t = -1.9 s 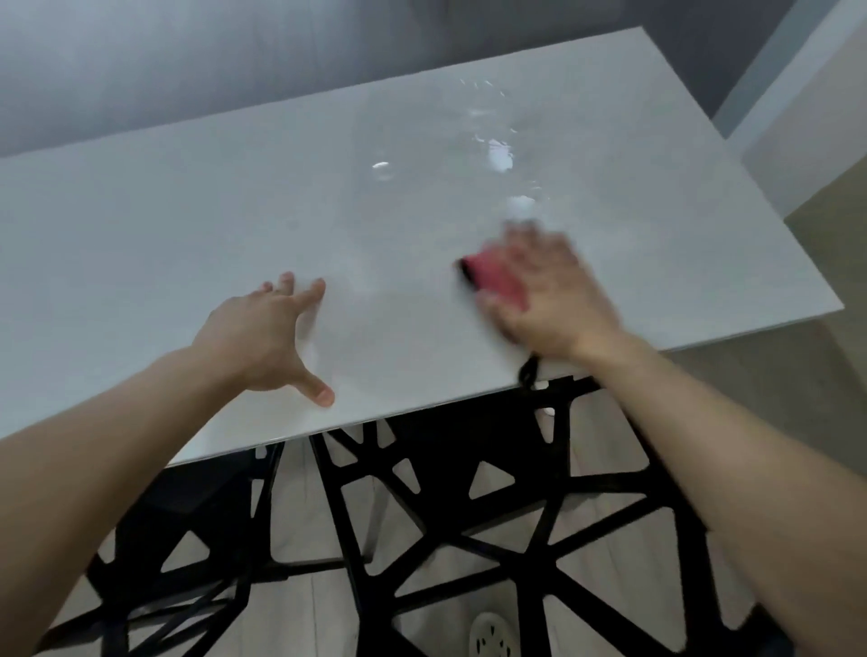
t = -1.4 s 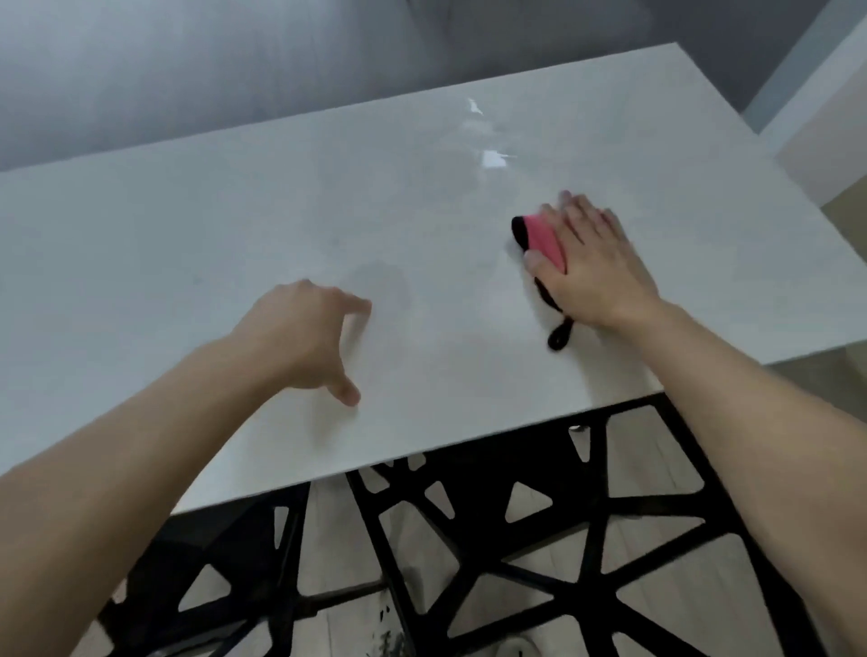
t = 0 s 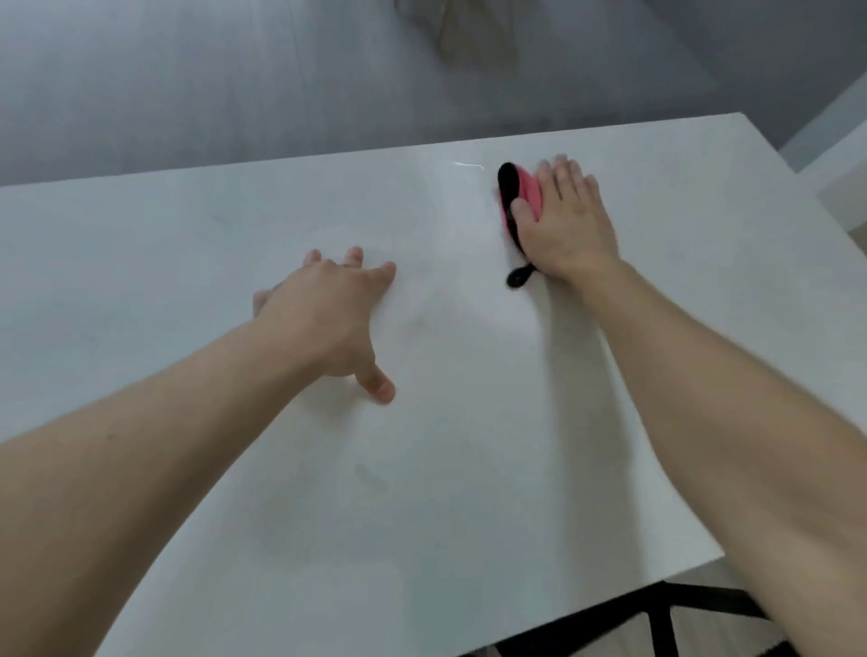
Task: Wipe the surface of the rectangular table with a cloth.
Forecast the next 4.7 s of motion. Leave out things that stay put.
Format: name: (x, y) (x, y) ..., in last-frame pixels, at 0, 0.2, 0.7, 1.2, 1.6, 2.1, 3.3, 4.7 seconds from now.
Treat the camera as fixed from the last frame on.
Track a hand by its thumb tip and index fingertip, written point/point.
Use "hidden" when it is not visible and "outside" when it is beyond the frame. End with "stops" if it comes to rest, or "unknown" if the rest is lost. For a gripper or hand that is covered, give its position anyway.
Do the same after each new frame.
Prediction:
pink cloth with black trim: (536, 203) (458, 328) (522, 280) (540, 175) (389, 193) (415, 178) (483, 263) (394, 431)
left hand: (397, 407)/(393, 255) (401, 404)/(395, 248) (392, 331)/(372, 224) (390, 332)/(351, 218) (389, 325)/(356, 206) (387, 323)/(355, 200) (309, 386)/(314, 369) outside
right hand: (511, 199)/(550, 166) (430, 348)/(431, 271) (503, 293)/(486, 237) (529, 187)/(522, 154) (387, 196)/(388, 157) (411, 184)/(392, 154) (464, 267)/(475, 219) (351, 457)/(394, 387)

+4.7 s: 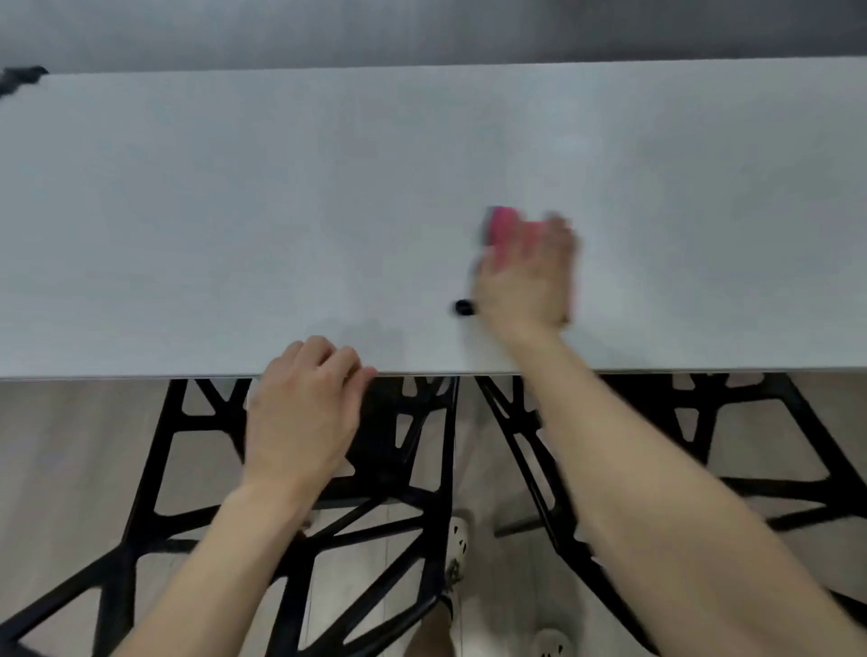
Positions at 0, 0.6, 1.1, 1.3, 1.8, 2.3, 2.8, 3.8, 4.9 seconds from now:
pink cloth with black trim: (522, 251) (772, 321) (813, 328) outside outside outside outside outside (786, 213)
left hand: (363, 369)/(350, 378) (624, 352)/(622, 328) (757, 360)/(764, 342) (782, 369)/(775, 349) outside/(842, 306) outside/(839, 299) outside/(842, 295) (787, 317)/(750, 238) (790, 311)/(754, 229)
right hand: (495, 251)/(523, 228) (754, 321)/(765, 278) (804, 338)/(793, 283) outside outside outside outside outside (772, 219)/(767, 172)

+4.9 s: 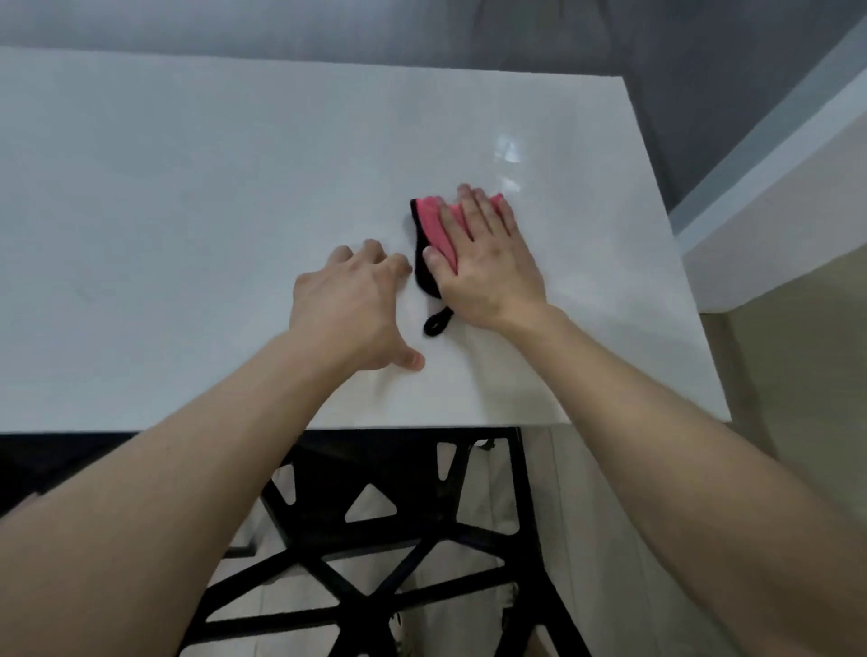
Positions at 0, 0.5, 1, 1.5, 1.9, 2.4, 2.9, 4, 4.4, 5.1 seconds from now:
pink cloth with black trim: (458, 241) (443, 246) (469, 235) (471, 133) (516, 130) (559, 100) (572, 107) (589, 144) (597, 172) (485, 351)
left hand: (429, 355)/(408, 259) (433, 359)/(413, 270) (424, 256)/(392, 149) (416, 255)/(392, 137) (415, 256)/(390, 137) (416, 257)/(392, 136) (425, 256)/(402, 144) (504, 265)/(497, 149) (513, 261)/(490, 174) (381, 321)/(384, 314)
right hand: (430, 248)/(443, 195) (428, 270)/(418, 215) (469, 253)/(430, 212) (467, 136)/(445, 102) (505, 135)/(492, 109) (538, 103)/(553, 76) (549, 111)/(565, 82) (564, 154)/(578, 115) (571, 176)/(590, 138) (457, 380)/(463, 310)

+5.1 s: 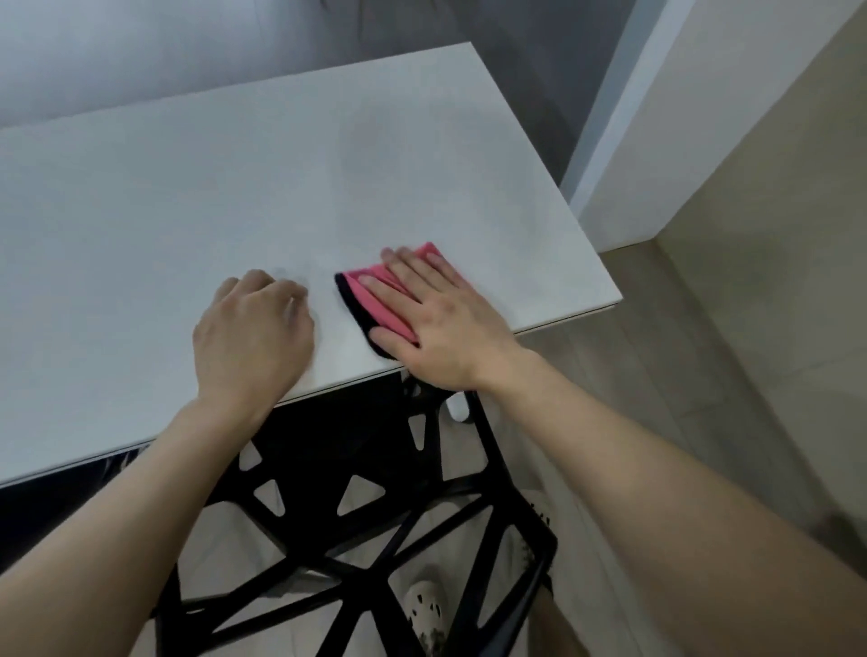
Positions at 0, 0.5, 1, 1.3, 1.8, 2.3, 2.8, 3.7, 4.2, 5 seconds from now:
pink cloth with black trim: (396, 298) (411, 301) (321, 312) (410, 172) (351, 113) (318, 164) (464, 252) (501, 178) (540, 255) (579, 153)
left hand: (293, 297)/(299, 292) (288, 299)/(304, 293) (229, 300)/(245, 293) (237, 305)/(242, 304) (182, 286)/(190, 272) (132, 355)/(139, 357) (361, 237)/(342, 210) (444, 242)/(431, 146) (479, 221)/(471, 211) (516, 188)/(509, 141)
right hand: (375, 328)/(368, 268) (388, 328)/(385, 263) (296, 343)/(287, 279) (379, 191)/(393, 148) (313, 128)/(329, 99) (282, 181)/(296, 145) (445, 282)/(437, 224) (485, 200)/(489, 150) (545, 231)/(534, 212) (638, 134)/(618, 109)

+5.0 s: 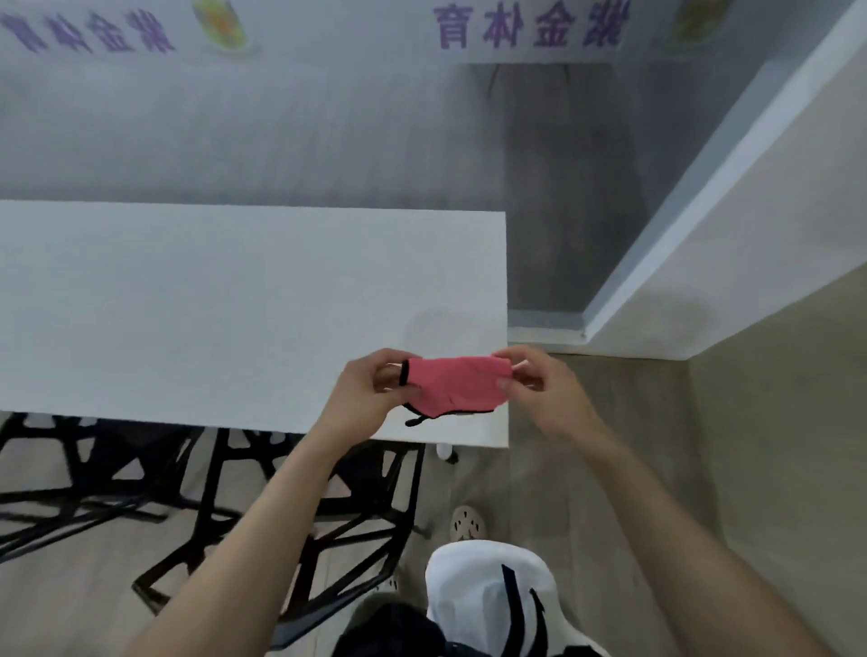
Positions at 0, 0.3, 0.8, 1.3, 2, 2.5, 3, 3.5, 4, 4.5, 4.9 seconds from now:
pink cloth with black trim: (455, 385) (380, 384) (377, 512) (500, 413) (548, 316) (542, 293) (504, 268) (500, 254) (496, 236) stops
left hand: (412, 395)/(419, 369) (332, 380)/(349, 359) (351, 489)/(363, 482) (488, 395)/(491, 376) (511, 310)/(535, 302) (465, 341)/(479, 259) (482, 349)/(477, 266) stops
right hand: (496, 383)/(491, 364) (417, 377)/(410, 373) (408, 522)/(413, 505) (526, 403)/(516, 354) (555, 319)/(539, 318) (550, 295)/(563, 289) (507, 265)/(510, 259) (501, 245)/(516, 233) (500, 226)/(508, 214) stops

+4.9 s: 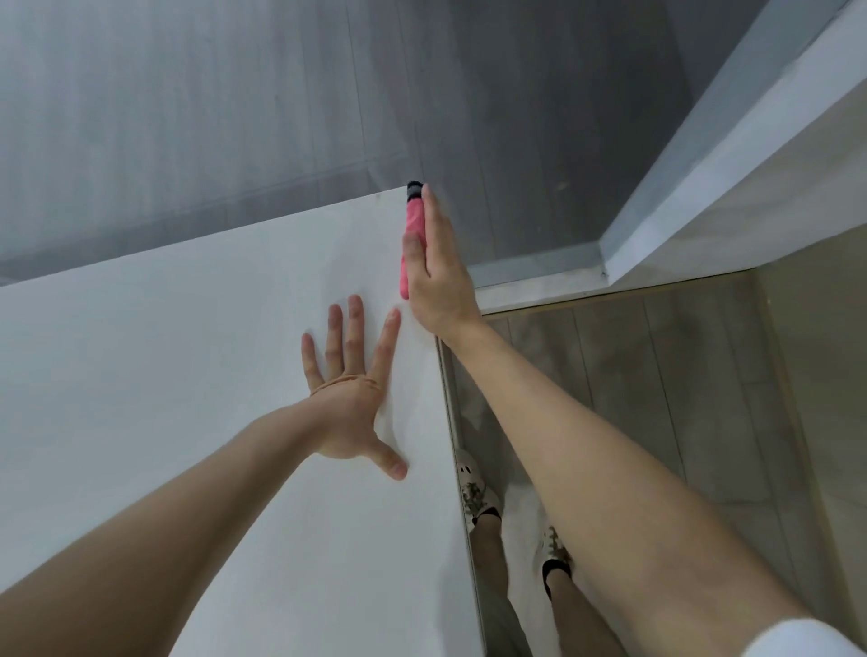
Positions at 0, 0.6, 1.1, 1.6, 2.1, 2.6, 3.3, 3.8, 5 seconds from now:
pink cloth with black trim: (413, 240) (422, 302) (416, 251) (419, 251) (434, 343) (466, 568) (468, 586) (466, 615) (458, 508)
left hand: (416, 480)/(387, 309) (415, 479)/(386, 310) (416, 477)/(388, 310) (418, 480)/(390, 308) (419, 481)/(390, 309) (418, 489)/(392, 312) (417, 627)/(388, 462) (418, 631)/(388, 465) (420, 623)/(392, 459)
right hand: (408, 225)/(428, 185) (413, 296)/(435, 247) (405, 245)/(429, 201) (410, 241)/(433, 199) (421, 336)/(441, 283) (455, 566)/(475, 503) (454, 581)/(479, 520) (451, 607)/(480, 545) (450, 514)/(473, 458)

